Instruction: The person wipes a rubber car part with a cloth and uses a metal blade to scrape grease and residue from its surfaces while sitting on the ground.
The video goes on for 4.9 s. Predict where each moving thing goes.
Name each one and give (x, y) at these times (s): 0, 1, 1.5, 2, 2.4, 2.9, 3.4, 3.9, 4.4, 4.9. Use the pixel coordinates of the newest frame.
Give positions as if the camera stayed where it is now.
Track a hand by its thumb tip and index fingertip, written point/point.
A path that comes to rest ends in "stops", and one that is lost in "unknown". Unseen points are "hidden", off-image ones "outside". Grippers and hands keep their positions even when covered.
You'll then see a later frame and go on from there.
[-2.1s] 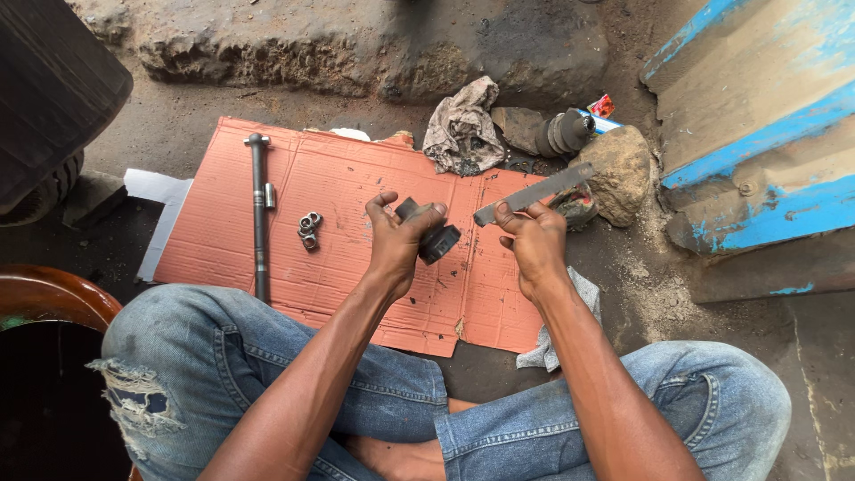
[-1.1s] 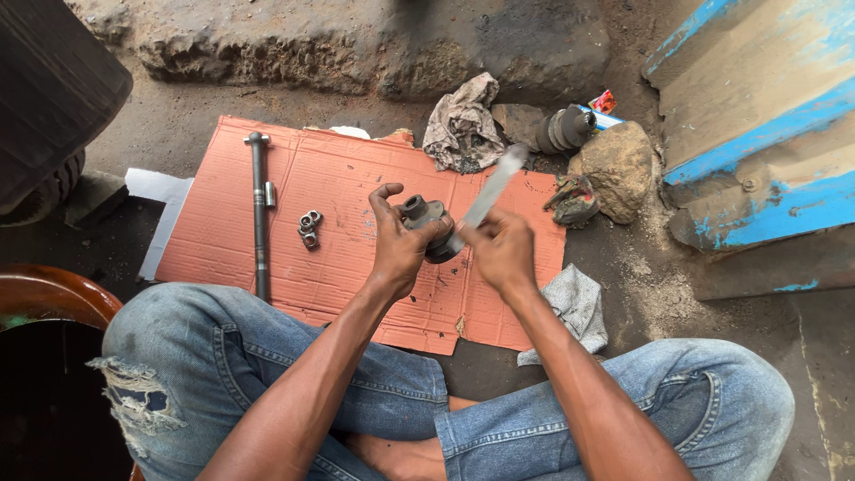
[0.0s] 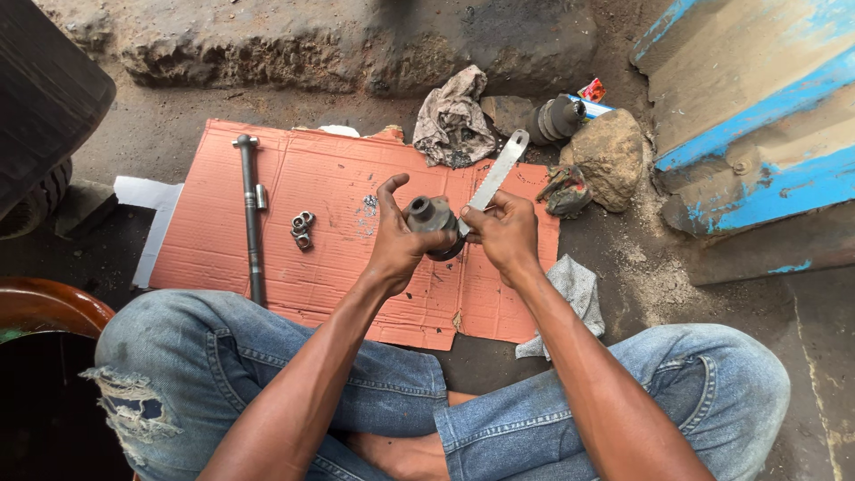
left hand: (451, 237)/(406, 179) (447, 221)/(409, 187) (446, 215)/(405, 188) (454, 227)/(400, 185) (446, 230)/(411, 182) (452, 226)/(409, 184) (449, 220)/(410, 188) (450, 221)/(413, 188) (449, 229)/(418, 181) (447, 213)/(431, 201)

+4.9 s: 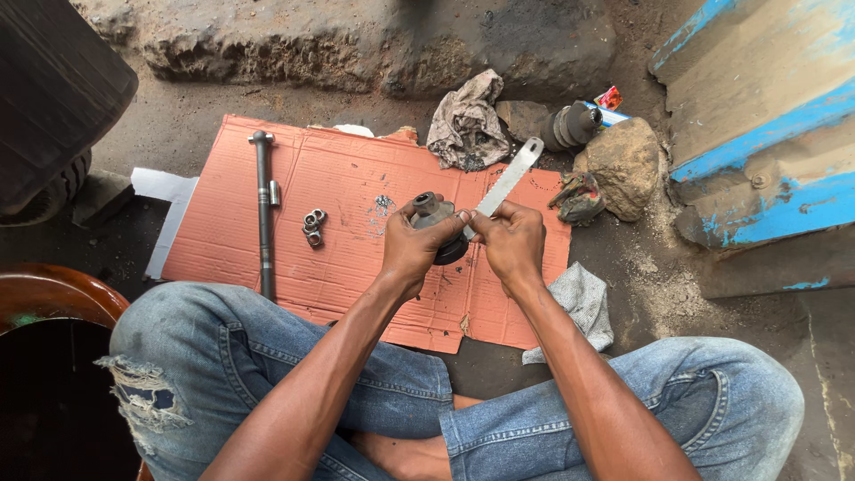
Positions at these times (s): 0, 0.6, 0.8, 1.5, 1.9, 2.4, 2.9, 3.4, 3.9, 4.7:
flat metal blade: (505, 186) (493, 192) (503, 189) (502, 188) (508, 192) (492, 200) (505, 187) (511, 191) (501, 193) (507, 189)
left hand: (462, 216)/(445, 203) (454, 207)/(435, 206) (461, 209)/(441, 208) (455, 208)/(425, 206) (456, 230)/(441, 198) (456, 221)/(432, 206) (460, 224)/(426, 205) (462, 229)/(449, 211) (461, 214)/(429, 207) (460, 216)/(427, 208)
right hand: (470, 214)/(468, 219) (460, 224)/(461, 229) (465, 217)/(465, 220) (463, 219)/(466, 223) (472, 215)/(472, 220) (461, 228)/(461, 231) (468, 220)/(470, 225) stops

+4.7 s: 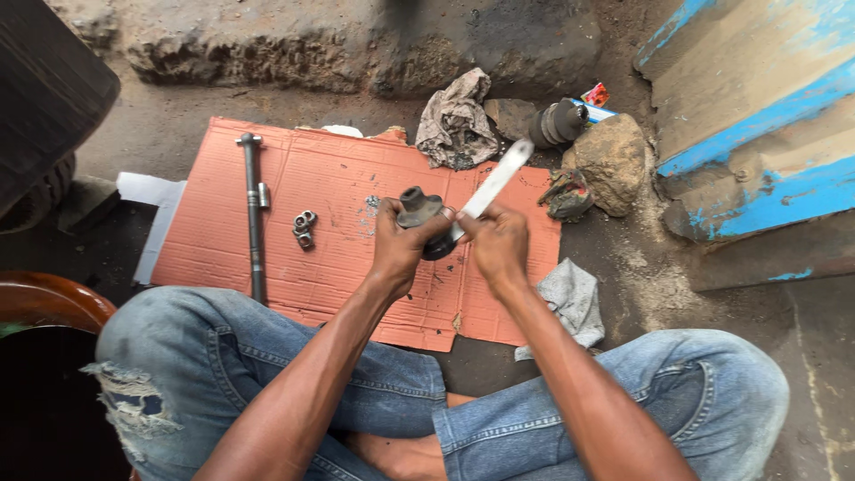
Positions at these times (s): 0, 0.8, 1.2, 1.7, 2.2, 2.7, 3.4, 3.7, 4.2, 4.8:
black ribbed rubber boot: (425, 220) (419, 218) (417, 223) (415, 224) (408, 224) (414, 228) (415, 229) (413, 229) (414, 230) (421, 229)
flat metal blade: (493, 187) (482, 190) (507, 185) (516, 177) (520, 211) (523, 238) (614, 203) (639, 200) (509, 237) (576, 163)
dark green and red patterned rag: (566, 196) (566, 196) (566, 196) (566, 196) (554, 192) (555, 198) (552, 201) (556, 202) (549, 204) (543, 208)
left hand: (447, 215)/(414, 207) (442, 207)/(408, 209) (430, 203)/(412, 200) (413, 198)/(417, 205) (414, 204)/(411, 208) (421, 207)/(417, 212) (425, 210)/(420, 213) (421, 208)/(419, 214) (422, 211)/(417, 216) (425, 214)/(431, 213)
right hand: (458, 216)/(456, 220) (446, 220)/(447, 228) (471, 205)/(466, 211) (482, 194)/(483, 205) (564, 196)/(563, 201) (519, 229)/(523, 235) (584, 202)/(591, 206) (604, 193)/(608, 199) (524, 235)/(529, 228) (566, 173)/(560, 187)

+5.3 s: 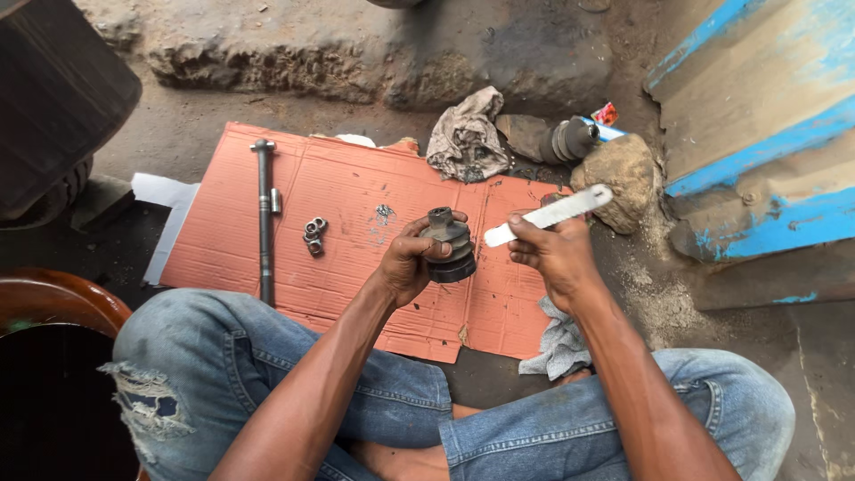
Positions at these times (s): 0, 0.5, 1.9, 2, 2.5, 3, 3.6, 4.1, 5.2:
flat metal blade: (548, 215) (507, 226) (518, 214) (512, 217) (520, 211) (521, 217) (526, 209) (519, 204) (516, 207)
dark green and red patterned rag: (554, 208) (572, 221) stops
left hand: (444, 248)/(460, 217) (454, 255)/(458, 221) (465, 242)/(457, 213) (466, 242)/(458, 213) (467, 241)/(456, 211) (472, 245)/(459, 210) (472, 253)/(472, 232) (468, 241)/(461, 228) (467, 240)/(454, 224)
right hand: (509, 221)/(509, 225) (478, 236)/(474, 242) (481, 231)/(479, 231) (480, 230)/(478, 228) (483, 233)/(483, 231) (481, 233)/(478, 236) (490, 227)/(490, 240) (484, 230)/(491, 244) (479, 230)/(481, 238)

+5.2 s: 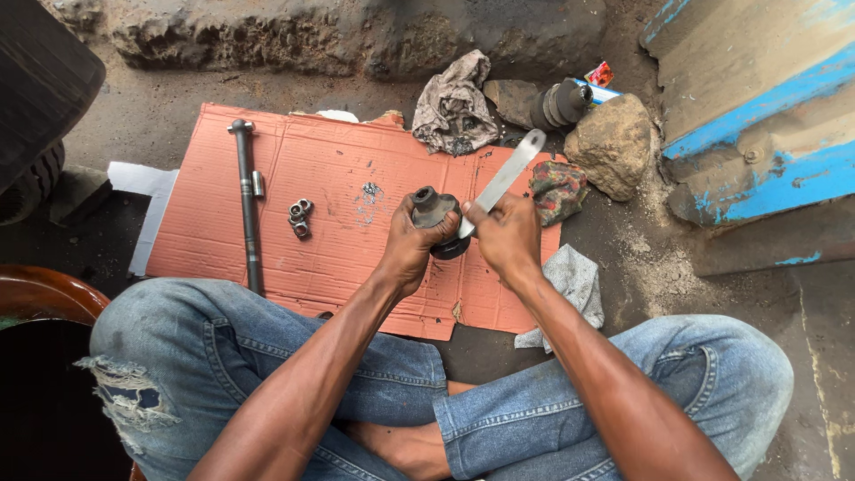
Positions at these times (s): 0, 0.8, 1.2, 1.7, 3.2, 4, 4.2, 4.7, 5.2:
left hand: (455, 217)/(442, 202) (463, 220)/(439, 203) (459, 220)/(453, 196) (457, 217)/(450, 204) (452, 214)/(438, 201) (463, 219)/(437, 201) (460, 240)/(457, 198) (454, 228)/(437, 211) (456, 218)/(434, 210)

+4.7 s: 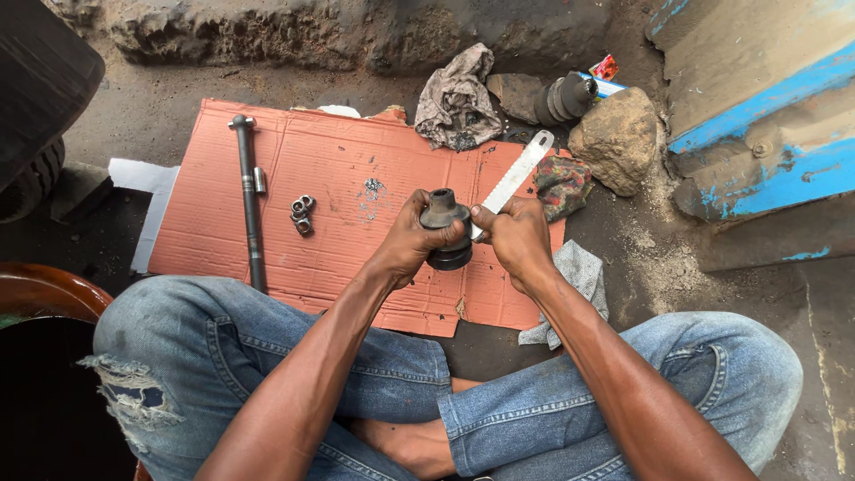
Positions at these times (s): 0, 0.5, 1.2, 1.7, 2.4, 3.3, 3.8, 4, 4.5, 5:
black ribbed rubber boot: (446, 228) (444, 227) (439, 219) (437, 210) (438, 217) (438, 219) (434, 217) (434, 216) (442, 208) (439, 217)
flat metal blade: (512, 183) (510, 181) (504, 182) (511, 177) (515, 168) (503, 170) (499, 172) (499, 173) (535, 160) (507, 166)
left hand: (458, 225)/(440, 208) (460, 214)/(438, 207) (463, 212)/(427, 204) (457, 201)/(427, 196) (452, 219)/(440, 192) (456, 216)/(433, 196) (452, 208)/(426, 196) (454, 206)/(424, 196) (450, 212)/(442, 181) (456, 215)/(435, 196)
right hand: (472, 210)/(469, 221) (470, 211)/(470, 225) (467, 212)/(468, 228) (472, 197)/(471, 210) (479, 199)/(480, 208) (468, 208)/(466, 215) (461, 211)/(468, 224) (458, 211)/(466, 225) (493, 189)/(488, 197) (468, 206)/(468, 214)

